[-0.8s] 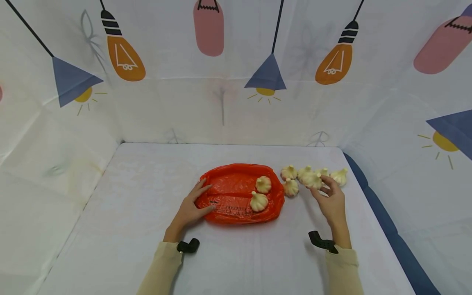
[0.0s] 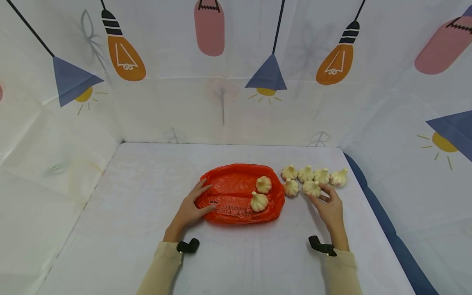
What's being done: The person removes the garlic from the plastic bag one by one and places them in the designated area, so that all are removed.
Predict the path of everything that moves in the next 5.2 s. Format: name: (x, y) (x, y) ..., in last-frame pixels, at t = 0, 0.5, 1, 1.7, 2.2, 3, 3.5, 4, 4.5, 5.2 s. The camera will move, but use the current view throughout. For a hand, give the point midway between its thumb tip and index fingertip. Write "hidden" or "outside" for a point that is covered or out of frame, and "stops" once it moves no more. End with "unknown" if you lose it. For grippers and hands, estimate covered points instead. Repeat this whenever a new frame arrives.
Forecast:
right hand: (317, 191) (317, 193) (317, 192) (314, 192) (315, 191) (316, 193) (318, 192) (314, 183) (288, 171) (256, 175)

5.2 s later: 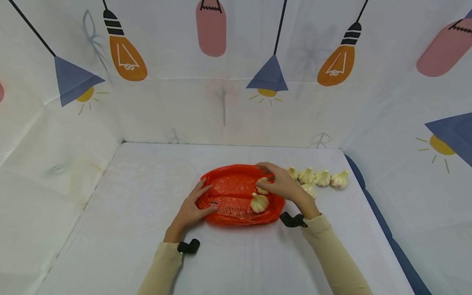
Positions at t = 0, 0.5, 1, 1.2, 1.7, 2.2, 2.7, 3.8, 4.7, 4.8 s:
white garlic bulb: (259, 203) (259, 203) (259, 203) (259, 204) (255, 205) (245, 202) (241, 199) (250, 186) (280, 177) (284, 177)
right hand: (256, 176) (253, 187) (256, 196) (257, 199) (253, 205) (245, 204) (240, 200) (253, 187) (287, 177) (292, 178)

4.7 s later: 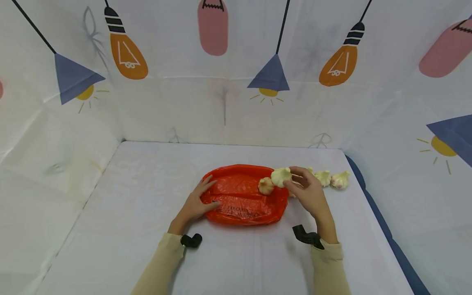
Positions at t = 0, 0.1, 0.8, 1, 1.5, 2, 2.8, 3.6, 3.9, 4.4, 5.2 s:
white garlic bulb: (281, 177) (285, 177) (302, 181) (308, 181) (322, 187) (333, 194) (328, 196) stops
right hand: (288, 177) (293, 178) (311, 182) (317, 183) (332, 190) (342, 195) (336, 197) (334, 193) (336, 192) (330, 182) (289, 179)

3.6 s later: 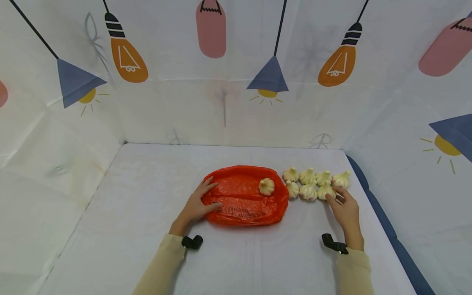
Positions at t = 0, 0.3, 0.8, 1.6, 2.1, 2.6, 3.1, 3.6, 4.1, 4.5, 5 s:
white garlic bulb: (267, 187) (267, 187) (267, 187) (267, 187) (267, 187) (267, 186) (266, 186) (253, 187) (238, 185) (232, 183) (232, 184)
right hand: (334, 193) (336, 192) (330, 182) (288, 180) (271, 181) (262, 183) (265, 183) (257, 190) (245, 191) (238, 187) (234, 183)

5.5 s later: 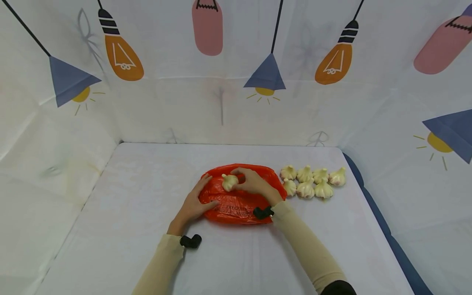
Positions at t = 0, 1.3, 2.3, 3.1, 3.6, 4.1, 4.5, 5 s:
white garlic bulb: (230, 182) (232, 178) (252, 170) (289, 171) (308, 177) (317, 180) (327, 182) (337, 186)
right hand: (231, 182) (234, 179) (257, 171) (297, 175) (317, 181) (325, 184) (335, 188) (346, 190)

